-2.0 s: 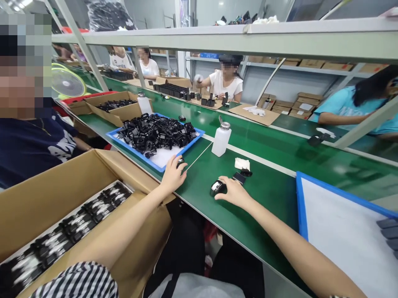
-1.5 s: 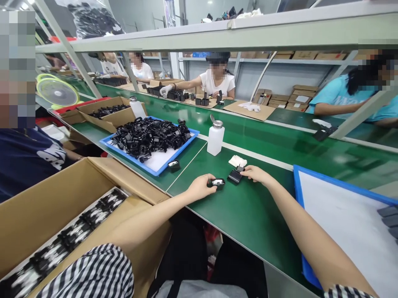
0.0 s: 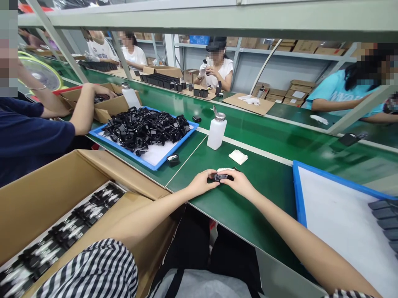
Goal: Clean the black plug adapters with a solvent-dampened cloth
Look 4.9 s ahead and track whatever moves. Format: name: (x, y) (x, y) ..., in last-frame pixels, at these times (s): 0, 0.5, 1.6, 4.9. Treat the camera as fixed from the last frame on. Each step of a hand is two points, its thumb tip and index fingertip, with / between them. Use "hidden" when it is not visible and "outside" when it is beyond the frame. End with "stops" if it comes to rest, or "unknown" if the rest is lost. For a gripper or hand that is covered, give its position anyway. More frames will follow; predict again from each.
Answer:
black plug adapter body: (220, 179) (220, 177) (221, 178) (213, 167)
black two-pin plug cap: (221, 176) (221, 174) (221, 176) (214, 164)
left hand: (218, 183)/(218, 174) (218, 181)/(219, 173) (221, 182)/(219, 176) (212, 172)/(206, 159)
right hand: (221, 178)/(217, 173) (222, 179)/(217, 174) (221, 181)/(218, 175) (258, 156)/(261, 155)

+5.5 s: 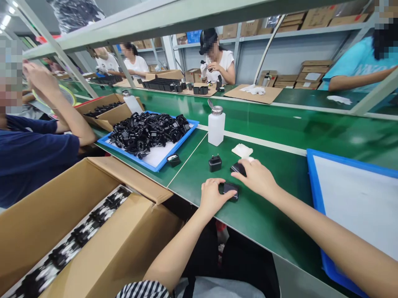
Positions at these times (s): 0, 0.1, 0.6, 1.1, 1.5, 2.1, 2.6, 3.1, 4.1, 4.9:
black plug adapter body: (238, 169) (238, 167) (238, 166) (232, 185) (231, 185) (231, 189) stops
black plug adapter body: (231, 191) (231, 191) (223, 183) (217, 185) (220, 185) (221, 185) (215, 187) (219, 183) (215, 182) (216, 182)
white cleaning cloth: (242, 151) (242, 151) (242, 151) (242, 151) (242, 151) (225, 169) (226, 181) (247, 160) stops
black two-pin plug cap: hidden hidden hidden hidden hidden hidden hidden hidden (226, 174) (218, 180)
left hand: (234, 191)/(225, 181) (236, 191)/(227, 182) (228, 188)/(226, 176) (226, 199)/(212, 176) (220, 199)/(213, 195) (218, 192)/(209, 177) (214, 193)/(208, 177) (142, 157)/(140, 155) (220, 189)/(215, 178) (219, 188)/(216, 176)
right hand: (232, 173)/(236, 166) (232, 171)/(237, 161) (231, 173)/(233, 156) (233, 198)/(226, 169) (239, 191)/(232, 173) (222, 167)/(219, 168) (237, 175)/(235, 177) (254, 160)/(256, 154) (223, 176)/(224, 173) (220, 183)/(217, 178)

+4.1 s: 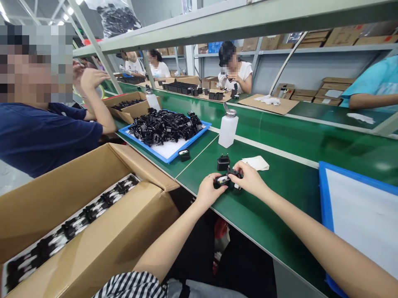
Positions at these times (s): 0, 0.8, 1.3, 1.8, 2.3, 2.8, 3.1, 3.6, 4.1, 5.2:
black plug adapter body: (221, 181) (222, 181) (227, 181) (225, 176) (227, 172) (230, 173) (228, 172) (226, 177) (229, 175) (230, 175)
black two-pin plug cap: (233, 173) (225, 178) (228, 177) (225, 173) (225, 170) (226, 170) (226, 170) (225, 173) (229, 172) (230, 172)
left hand: (226, 187)/(222, 176) (226, 186)/(223, 174) (226, 186)/(223, 173) (222, 182)/(222, 169) (223, 181)/(220, 174) (221, 182)/(222, 175) (217, 181)/(217, 175) (174, 139)/(170, 132) (187, 120)/(190, 129) (230, 179)/(231, 170)
right hand: (231, 174)/(232, 171) (227, 181)/(224, 176) (230, 183)/(228, 178) (228, 179)/(225, 171) (227, 180)/(225, 175) (227, 180)/(225, 178) (224, 178)/(223, 175) (228, 179)/(227, 174) (231, 174)/(229, 162) (242, 173)/(231, 165)

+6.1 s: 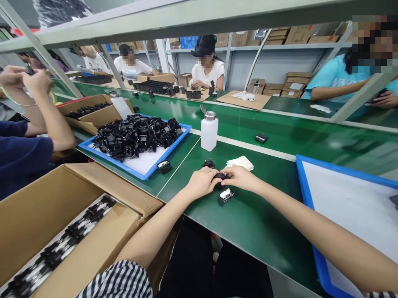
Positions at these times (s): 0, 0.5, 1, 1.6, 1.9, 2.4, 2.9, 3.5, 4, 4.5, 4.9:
black plug adapter body: (261, 137) (261, 137) (261, 137) (275, 141) (279, 142) (245, 193) stops
left hand: (220, 179)/(218, 176) (221, 180)/(222, 175) (223, 180)/(224, 177) (222, 182)/(222, 179) (223, 181)/(222, 176) (200, 193)/(204, 196) (219, 231)/(227, 246) (210, 226)/(212, 227) (146, 170)/(144, 166) (154, 154)/(152, 149) (148, 145)/(150, 139)

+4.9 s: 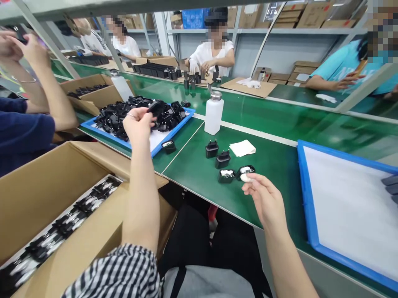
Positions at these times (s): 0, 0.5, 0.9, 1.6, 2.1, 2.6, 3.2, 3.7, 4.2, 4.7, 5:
black plug adapter body: (226, 175) (225, 177) (223, 181) (229, 183) (231, 185) (236, 188) (217, 171) (223, 167) stops
black plug adapter body: (246, 172) (246, 172) (246, 172) (246, 172) (246, 172) (246, 172) (246, 172) (245, 176) (245, 181) (243, 192) (245, 194)
black two-pin plug cap: (155, 108) (240, 175) (228, 179) (228, 181) (231, 183) (235, 186) (217, 168) (223, 163) stops
black two-pin plug cap: hidden hidden hidden hidden hidden hidden hidden hidden (177, 85) (223, 158) (234, 171)
left hand: (154, 121)/(156, 116) (227, 184)/(223, 167) (227, 187)/(226, 175) (226, 190)/(223, 183) (221, 191)/(221, 184) (224, 189)/(222, 190) (169, 137)/(165, 134) (162, 124)/(161, 123) (168, 83)/(166, 80) (219, 160)/(217, 150) (230, 173)/(231, 160)
right hand: (252, 181)/(247, 176) (237, 178)/(236, 173) (228, 181)/(228, 175) (229, 185)/(233, 184) (229, 189)/(232, 187) (232, 191)/(232, 191) (220, 172)/(222, 168) (231, 168)/(232, 159) (242, 184)/(239, 172) (237, 196)/(241, 184) (262, 174)/(270, 160)

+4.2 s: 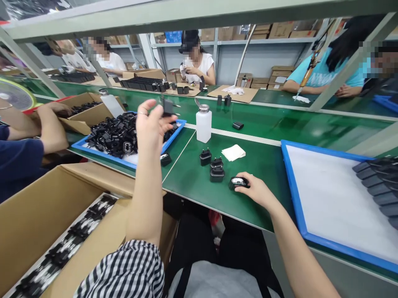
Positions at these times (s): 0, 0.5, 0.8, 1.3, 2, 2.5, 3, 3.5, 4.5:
black plug adapter body: (239, 184) (238, 194) (240, 196) (240, 196) (240, 196) (240, 196) (239, 191) (237, 191) (244, 192)
black plug adapter body: (238, 125) (238, 125) (238, 125) (260, 128) (253, 169) stops
black two-pin plug cap: (168, 107) (216, 167) (227, 177) (205, 186) (233, 180) (246, 199) (240, 187) (238, 189) (245, 190)
left hand: (159, 107)/(158, 103) (212, 169)/(210, 159) (223, 180)/(223, 167) (204, 182)/(203, 177) (229, 180)/(230, 175) (243, 195)/(245, 181) (238, 196)/(239, 184) (237, 196)/(236, 183) (235, 196)/(233, 197)
right hand: (236, 187)/(233, 176) (234, 199)/(236, 187) (252, 176)/(257, 163) (255, 129)/(264, 121) (239, 178)/(231, 167) (249, 206)/(240, 193) (239, 193)/(238, 186) (242, 192)/(239, 187) (240, 195)/(239, 192)

